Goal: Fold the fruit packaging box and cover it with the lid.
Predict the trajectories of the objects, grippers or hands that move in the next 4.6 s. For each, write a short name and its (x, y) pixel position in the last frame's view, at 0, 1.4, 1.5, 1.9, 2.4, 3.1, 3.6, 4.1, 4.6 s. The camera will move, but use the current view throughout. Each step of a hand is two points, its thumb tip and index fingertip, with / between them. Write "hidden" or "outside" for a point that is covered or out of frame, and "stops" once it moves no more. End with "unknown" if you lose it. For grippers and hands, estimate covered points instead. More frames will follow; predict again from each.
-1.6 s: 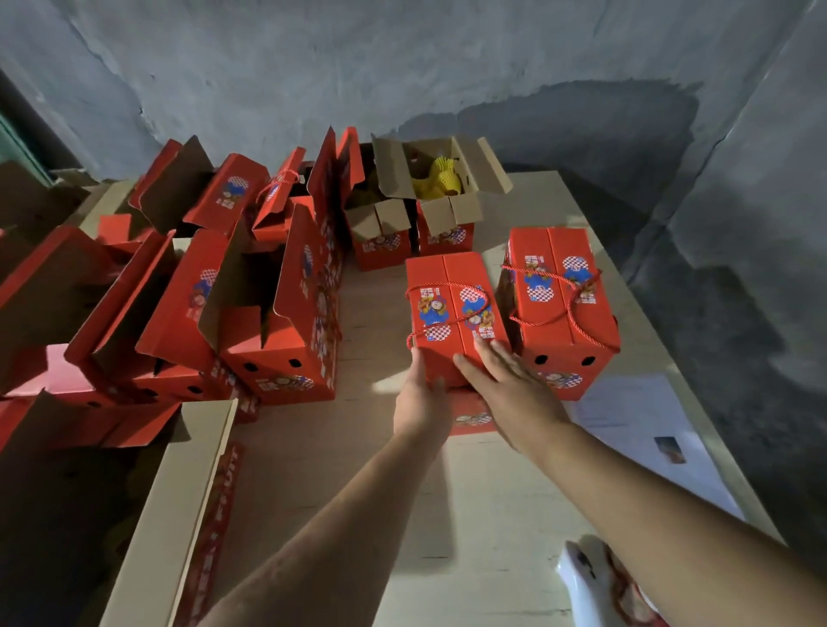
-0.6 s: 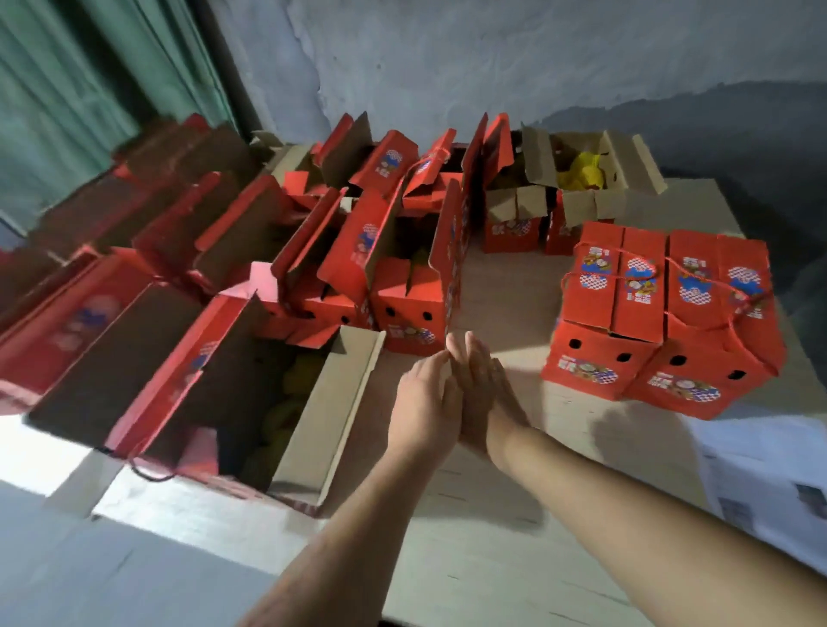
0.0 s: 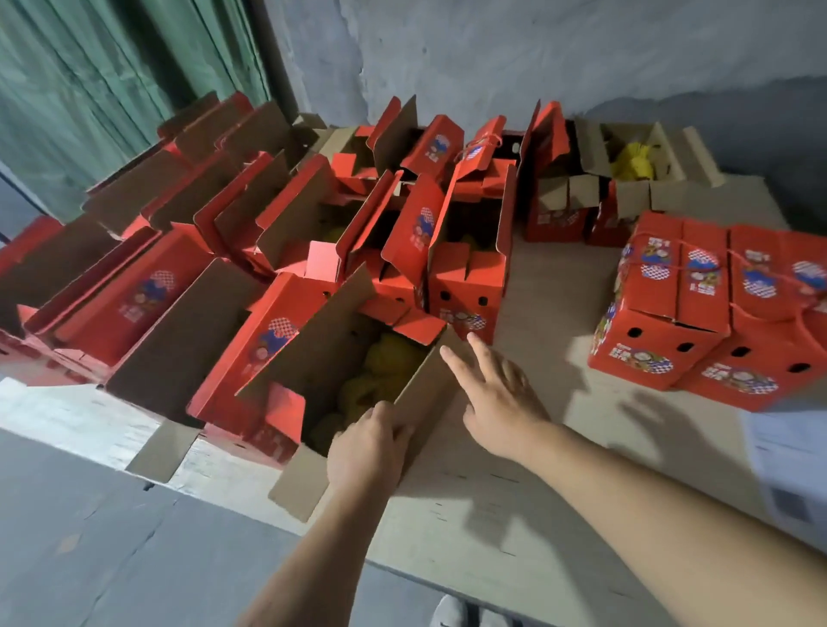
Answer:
red fruit gift box with rope handles: (355, 388) (533, 463) (533, 461) (530, 464) (535, 472) (530, 453) (525, 450) (529, 451) (534, 453)
left hand: (408, 419)/(391, 426) (464, 408)/(449, 389) (465, 411)/(446, 372) (479, 416)/(474, 389) (475, 406)/(470, 359) (494, 435)/(482, 407) (502, 491)/(477, 408) (502, 493)/(478, 406) (504, 490)/(495, 409)
right hand: (469, 408)/(446, 347) (613, 436)/(604, 441) (626, 434)/(645, 428) (639, 441)/(636, 439) (667, 551)/(634, 471) (554, 500)/(617, 462) (548, 485)/(619, 414) (544, 486)/(611, 418) (569, 455)/(604, 407)

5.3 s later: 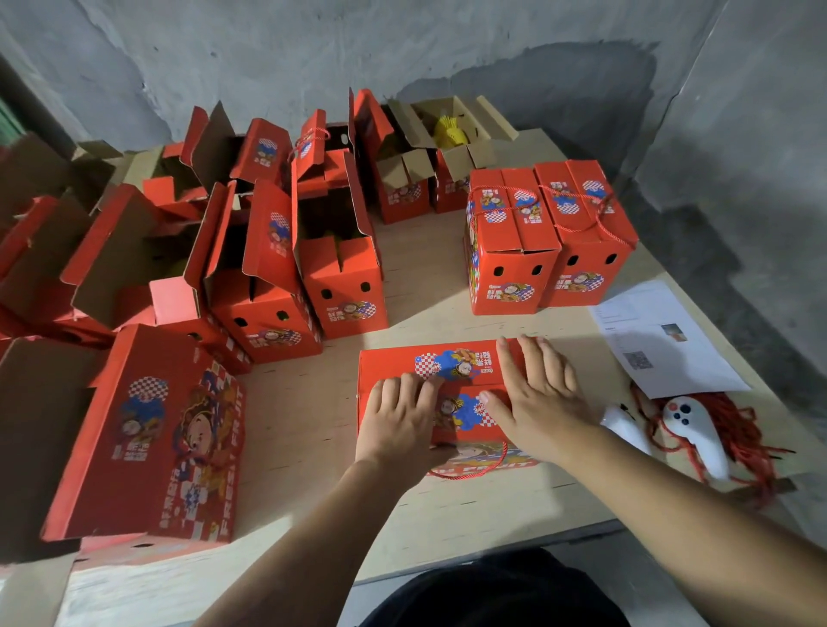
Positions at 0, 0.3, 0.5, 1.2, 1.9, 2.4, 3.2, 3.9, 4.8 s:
left hand: (459, 447)/(430, 377) (468, 447)/(440, 362) (438, 377)/(423, 347) (440, 381)/(418, 338) (400, 379)/(363, 369) (382, 375)/(358, 372) (445, 366)/(440, 329) (451, 368)/(443, 328) (435, 375)/(423, 334)
right hand: (487, 389)/(507, 336) (482, 386)/(494, 338) (487, 364)/(493, 325) (490, 381)/(496, 347) (505, 370)/(516, 329) (540, 356)/(566, 344) (482, 441)/(495, 369) (477, 445)/(492, 382) (460, 386)/(479, 335)

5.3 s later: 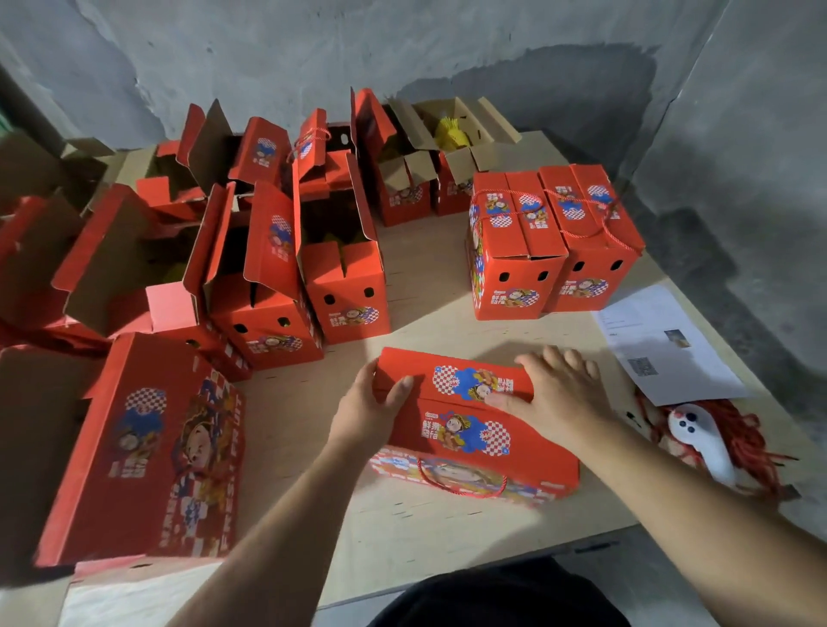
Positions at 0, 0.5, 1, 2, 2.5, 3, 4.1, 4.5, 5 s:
red fruit gift box with rope handles: (470, 421) (467, 442) (450, 421) (463, 434) (474, 428) (497, 365) (534, 312) (520, 350) (525, 369)
left hand: (414, 377)/(384, 362) (425, 375)/(382, 369) (440, 411)/(420, 392) (388, 350)/(409, 350) (398, 396)/(401, 393) (410, 383)/(429, 372) (530, 341)/(503, 318) (552, 396)/(517, 376) (457, 328)/(432, 314)
right hand: (490, 395)/(523, 364) (477, 418)/(474, 385) (445, 430)/(477, 366) (449, 350)/(443, 322) (454, 289)/(443, 299) (553, 160)/(522, 160) (540, 354)/(556, 323) (545, 383)/(554, 330) (561, 408)/(582, 377)

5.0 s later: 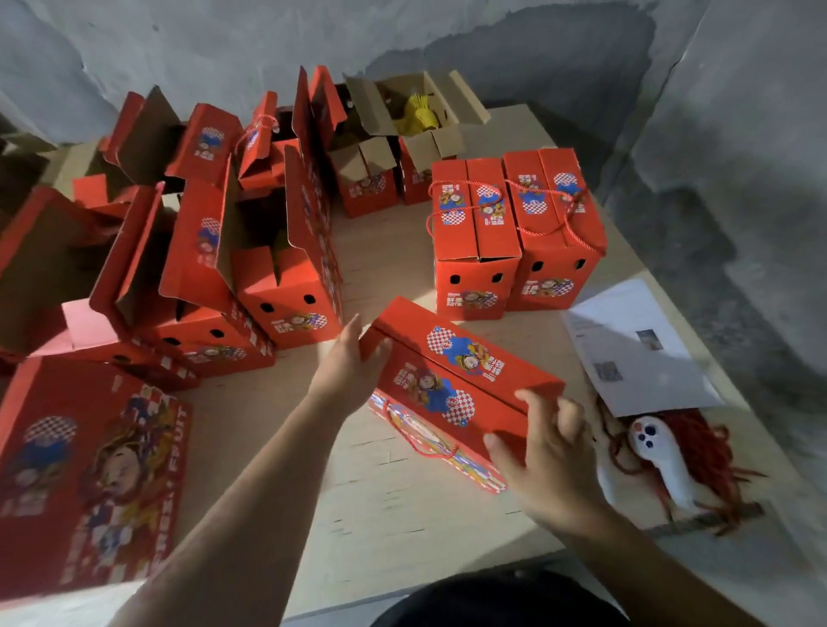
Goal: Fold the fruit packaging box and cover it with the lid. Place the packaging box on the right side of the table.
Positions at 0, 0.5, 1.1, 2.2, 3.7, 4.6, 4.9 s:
red fruit gift box with rope handles: (455, 392) (457, 416) (464, 413) (466, 397) (579, 150) stops
left hand: (388, 344)/(368, 326) (405, 422)/(375, 367) (411, 406)/(393, 362) (405, 381)/(392, 361) (469, 260)/(442, 233) (476, 260)/(453, 230) (477, 282)/(458, 257)
right hand: (491, 434)/(518, 398) (514, 418)/(532, 382) (496, 427)/(516, 371) (540, 348)/(537, 333) (549, 255)/(552, 217) (492, 265)/(496, 247) (503, 275)/(502, 264)

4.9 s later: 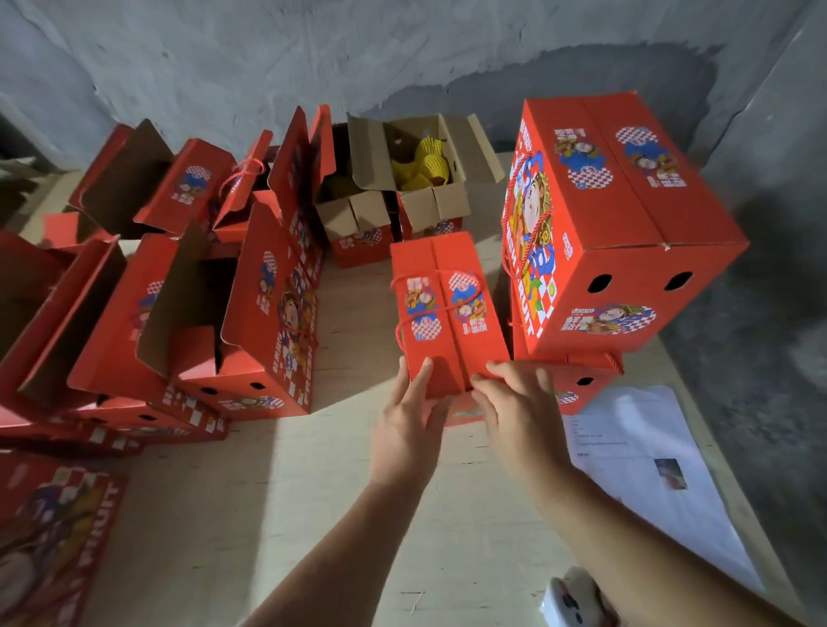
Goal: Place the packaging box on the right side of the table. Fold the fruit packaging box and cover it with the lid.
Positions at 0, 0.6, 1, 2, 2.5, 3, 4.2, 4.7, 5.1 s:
red fruit gift box with rope handles: (448, 323) (431, 345) (465, 320) (468, 326) stops
red fruit gift box with rope handles: (236, 321) (236, 321) (236, 321) (236, 321) (265, 340) (396, 472) (365, 592) (376, 596) (382, 589)
left hand: (448, 398)/(430, 361) (428, 363)/(407, 344) (429, 341)/(410, 339) (139, 382)/(128, 345) (231, 471)/(214, 403) (213, 504)/(203, 451) outside/(293, 563) outside (317, 565)/(310, 502)
right hand: (482, 391)/(483, 377) (476, 371)/(477, 359) (454, 421)/(463, 365) (167, 404)/(174, 327) (270, 406)/(262, 383) (485, 506)/(462, 434) (406, 615)/(444, 513) (415, 592)/(429, 523) (413, 574)/(428, 499)

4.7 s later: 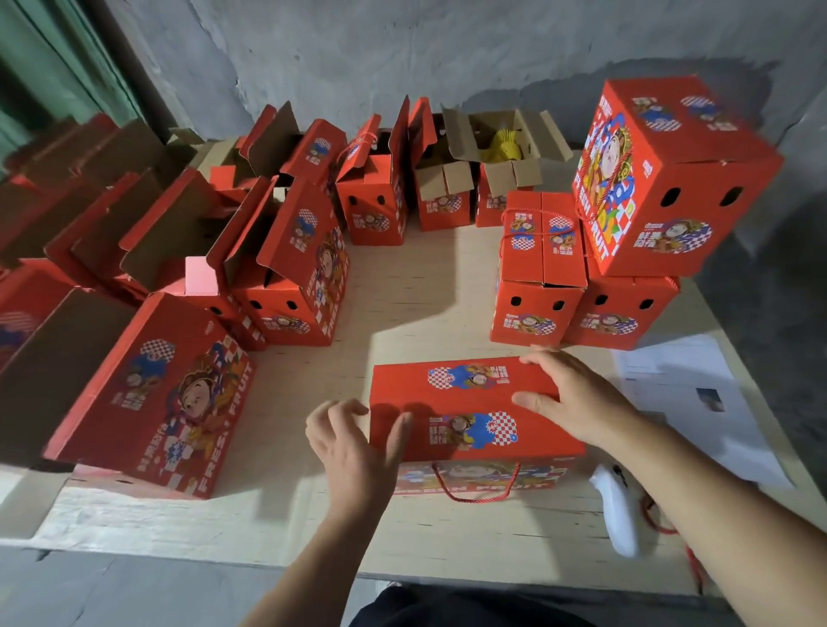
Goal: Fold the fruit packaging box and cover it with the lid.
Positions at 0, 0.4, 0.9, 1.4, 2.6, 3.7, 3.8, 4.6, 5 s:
red fruit gift box with rope handles: (472, 424) (475, 424) (477, 425) (472, 424) (459, 422) stops
left hand: (409, 416)/(370, 402) (438, 382)/(428, 350) (438, 395)/(430, 354) (445, 398)/(429, 351) (427, 354)/(429, 324) (439, 380)/(443, 348) (437, 381)/(446, 348) (440, 389)/(447, 345) (445, 384)/(441, 346)
right hand: (514, 394)/(519, 368) (512, 385)/(517, 355) (509, 395)/(509, 345) (485, 432)/(486, 405) (466, 437)/(481, 401) (491, 397)/(509, 356) (484, 394)/(501, 346) (453, 438)/(473, 407) (450, 470)/(481, 405)

